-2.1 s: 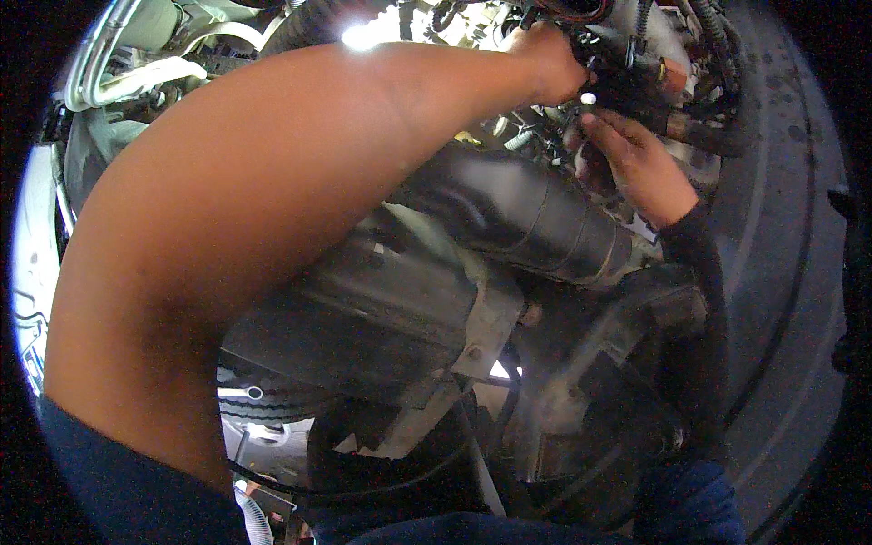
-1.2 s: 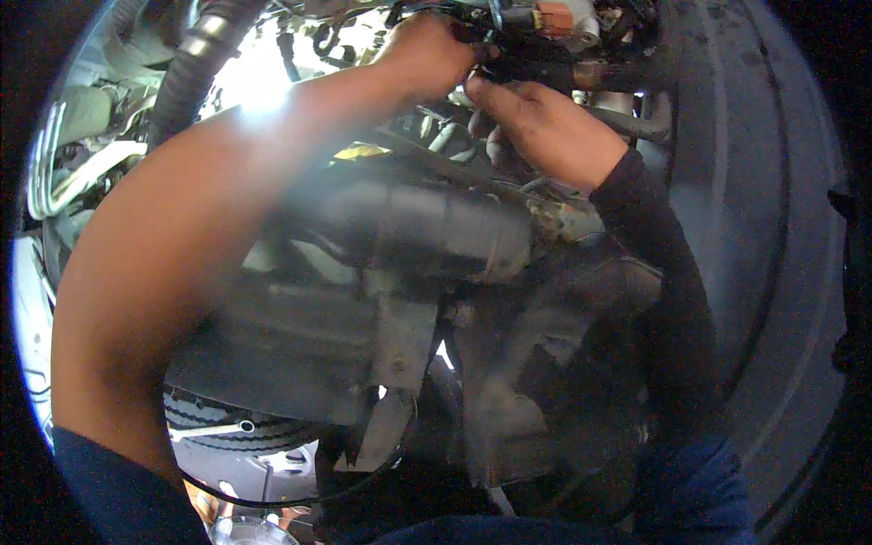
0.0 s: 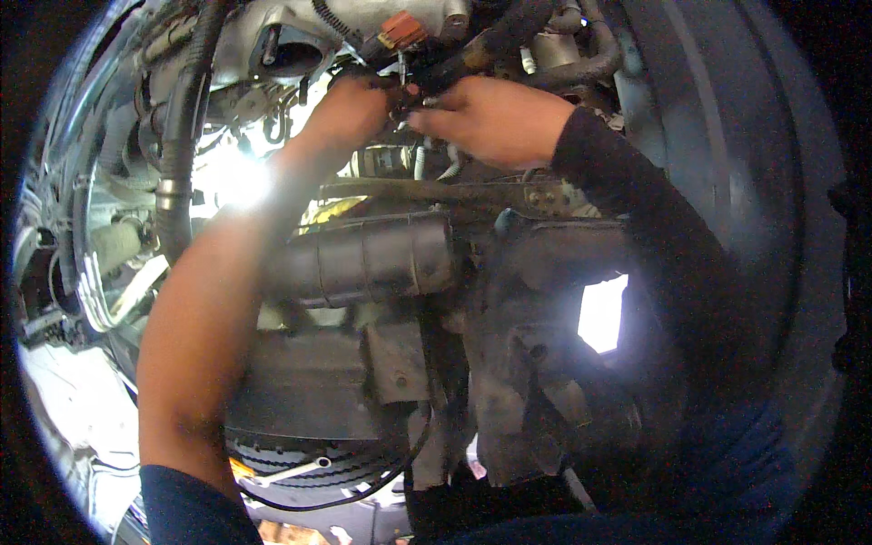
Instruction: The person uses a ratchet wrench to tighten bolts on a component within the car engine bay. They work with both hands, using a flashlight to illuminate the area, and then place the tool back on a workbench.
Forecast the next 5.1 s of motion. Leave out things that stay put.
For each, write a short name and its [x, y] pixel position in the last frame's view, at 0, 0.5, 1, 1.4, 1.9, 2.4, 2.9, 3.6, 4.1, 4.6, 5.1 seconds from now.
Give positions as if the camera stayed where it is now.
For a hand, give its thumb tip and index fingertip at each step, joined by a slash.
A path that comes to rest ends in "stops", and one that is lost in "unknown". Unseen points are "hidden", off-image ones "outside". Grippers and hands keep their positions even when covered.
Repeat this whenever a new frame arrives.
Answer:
chrome ratchet wrench: [413, 113] [434, 111] [431, 115] [417, 117] [428, 102] [420, 105] [415, 115] [415, 114] [412, 114] [402, 97] [402, 106]
left hand: [409, 96]/[402, 106] [400, 87]/[400, 91] [400, 86]/[391, 86] [403, 81]/[391, 79] [406, 78]/[397, 81] [406, 76]/[400, 66] [399, 74]/[403, 77] [400, 119]/[386, 95] [421, 130]/[392, 97] [428, 126]/[363, 91] [416, 105]/[424, 112]
right hand: [432, 130]/[458, 132] [460, 115]/[464, 105] [457, 121]/[479, 120] [443, 119]/[464, 104] [455, 97]/[451, 75] [435, 93]/[431, 69] [424, 126]/[440, 83] [426, 122]/[430, 82] [412, 105]/[421, 85] [418, 103]/[423, 84] [407, 100]/[422, 84]

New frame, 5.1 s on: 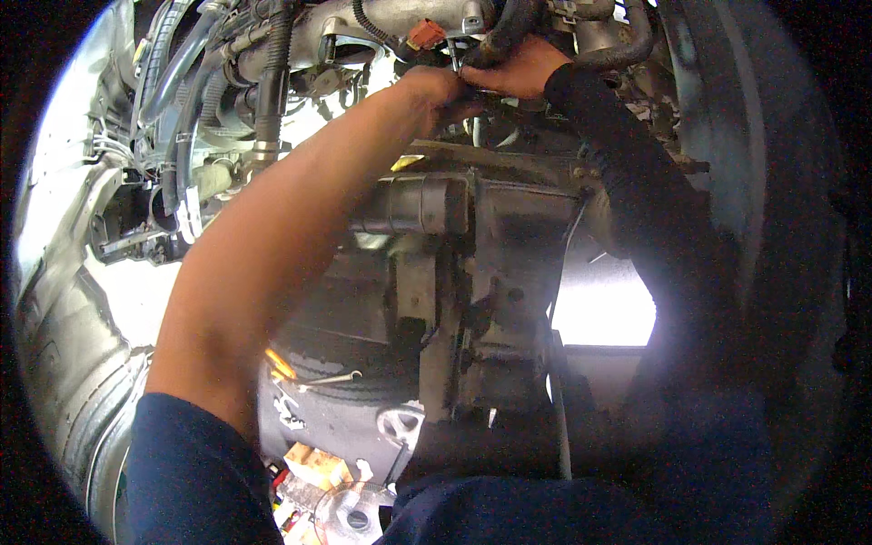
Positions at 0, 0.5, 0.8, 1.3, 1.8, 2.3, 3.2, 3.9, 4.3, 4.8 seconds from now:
chrome ratchet wrench: [461, 82] [449, 79] [444, 90] [456, 78] [480, 91] [467, 84] [454, 95] [493, 86] [483, 90] [463, 93]
left hand: [473, 82]/[481, 87] [444, 75]/[453, 79] [441, 75]/[447, 81] [449, 75]/[453, 80] [465, 72]/[461, 79] [461, 65]/[446, 73] [467, 62]/[457, 68] [474, 57]/[466, 60] [475, 72]/[465, 84] [475, 68]/[459, 66]
right hand: [460, 78]/[480, 63] [461, 82]/[487, 66] [458, 80]/[480, 64] [462, 78]/[480, 61] [482, 109]/[506, 95] [480, 97]/[490, 85] [452, 96]/[474, 121] [506, 96]/[528, 98] [487, 101]/[507, 107] [465, 101]/[488, 121]

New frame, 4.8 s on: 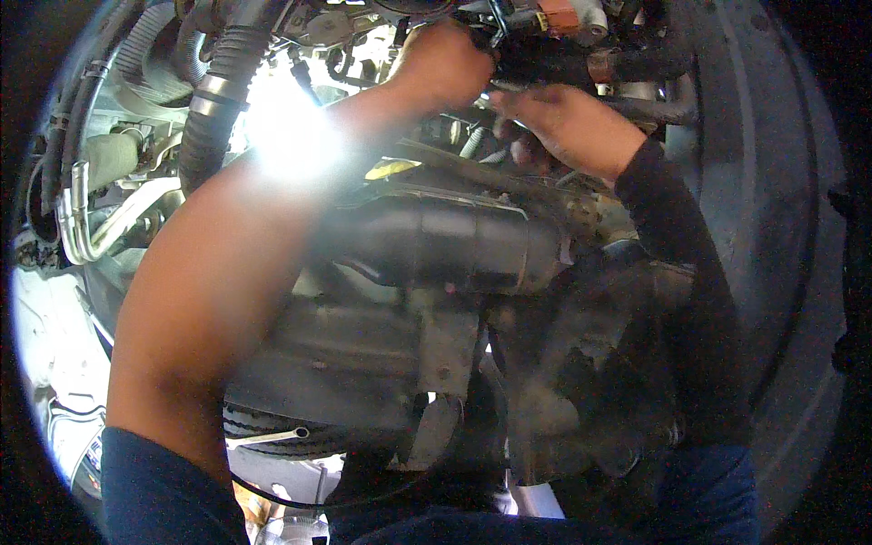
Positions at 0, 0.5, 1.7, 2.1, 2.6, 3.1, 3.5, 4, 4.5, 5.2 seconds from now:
chrome ratchet wrench: [496, 95] [488, 107] [526, 97] [520, 101] [514, 109] [483, 100] [510, 104] [518, 97] [488, 97] [509, 105]
left hand: [492, 69]/[467, 62] [505, 64]/[472, 62] [506, 79]/[481, 85] [500, 67]/[474, 70] [501, 69]/[477, 64] [496, 56]/[479, 53] [499, 57]/[484, 52] [504, 58]/[476, 60] [489, 75]/[473, 72] [493, 64]/[476, 63]
right hand: [504, 107]/[509, 135] [501, 121]/[517, 140] [539, 103]/[553, 117] [536, 114]/[547, 129] [531, 128]/[539, 135] [503, 125]/[530, 134] [518, 119]/[540, 131] [537, 112]/[557, 117] [515, 113]/[525, 115] [528, 130]/[536, 130]

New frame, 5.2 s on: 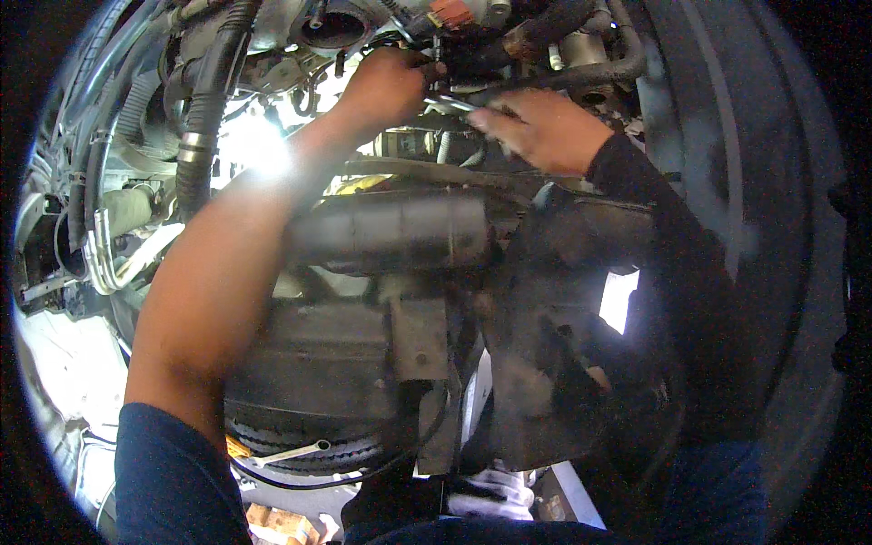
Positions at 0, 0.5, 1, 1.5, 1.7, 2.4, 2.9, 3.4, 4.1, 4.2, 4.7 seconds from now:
chrome ratchet wrench: [459, 105] [471, 100] [427, 113] [458, 107] [413, 103] [447, 95] [455, 97] [454, 94] [456, 86] [459, 87] [463, 91]
left hand: [442, 71]/[430, 75] [441, 69]/[422, 77] [434, 65]/[426, 69] [435, 70]/[425, 69] [425, 75]/[437, 64] [434, 61]/[427, 57] [412, 58]/[419, 39] [424, 70]/[417, 50] [397, 78]/[394, 67] [398, 72]/[394, 64] [428, 69]/[425, 56]
right hand: [477, 123]/[494, 122] [487, 91]/[489, 128] [413, 127]/[455, 119] [430, 96]/[431, 119] [423, 114]/[448, 125] [413, 97]/[424, 100] [424, 88]/[413, 98] [419, 95]/[413, 103] [419, 94]/[420, 92] [424, 85]/[420, 86] [434, 88]/[428, 85]

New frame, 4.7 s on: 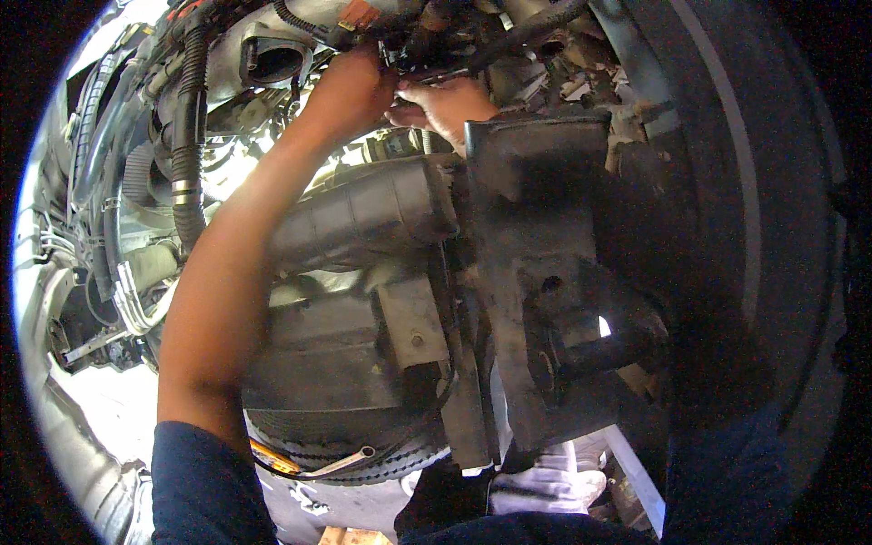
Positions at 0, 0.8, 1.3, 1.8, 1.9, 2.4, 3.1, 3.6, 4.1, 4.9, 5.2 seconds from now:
chrome ratchet wrench: [428, 82] [436, 83] [435, 86] [436, 86] [421, 86] [395, 104] [386, 97] [388, 105] [381, 95] [440, 81] [388, 87]
left hand: [386, 71]/[381, 60] [393, 73]/[385, 68] [398, 73]/[387, 69] [407, 77]/[398, 87] [406, 76]/[398, 87] [399, 75]/[397, 79] [404, 65]/[397, 73] [404, 62]/[400, 67] [407, 63]/[398, 61] [408, 55]/[399, 60] [404, 56]/[399, 58]
right hand: [399, 87]/[394, 86] [420, 88]/[424, 97] [449, 79]/[461, 84] [449, 74]/[454, 84] [431, 79]/[440, 92] [400, 101]/[409, 106] [399, 104]/[440, 103] [406, 108]/[444, 107] [397, 110]/[419, 107] [456, 84]/[480, 84] [400, 108]/[423, 98]

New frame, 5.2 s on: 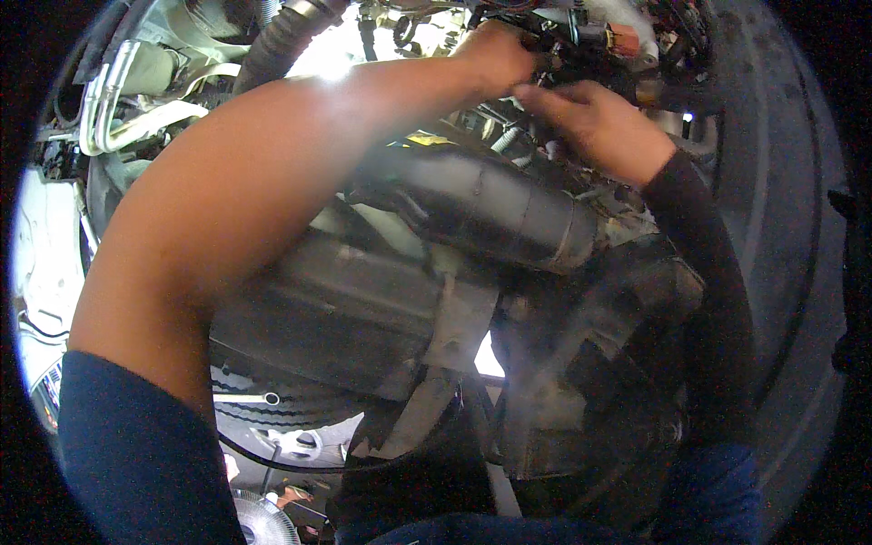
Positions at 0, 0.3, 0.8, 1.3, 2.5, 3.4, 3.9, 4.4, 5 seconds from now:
chrome ratchet wrench: [537, 84] [567, 109] [555, 106] [557, 109] hidden [564, 99] [540, 94] [522, 97] [545, 108]
left hand: [551, 64]/[539, 58] [557, 67]/[532, 65] [536, 78]/[519, 76] [542, 70]/[527, 70] [550, 72]/[530, 66] [552, 78]/[527, 75] [531, 83]/[518, 75] [537, 70]/[522, 64] [540, 64]/[528, 66]
right hand: [540, 113]/[547, 114] [588, 125]/[591, 139] [573, 119]/[573, 151] [569, 122]/[579, 143] [539, 112]/[529, 109] [579, 108]/[575, 131] [543, 115]/[525, 112] [527, 125]/[524, 114] [554, 134]/[553, 119]

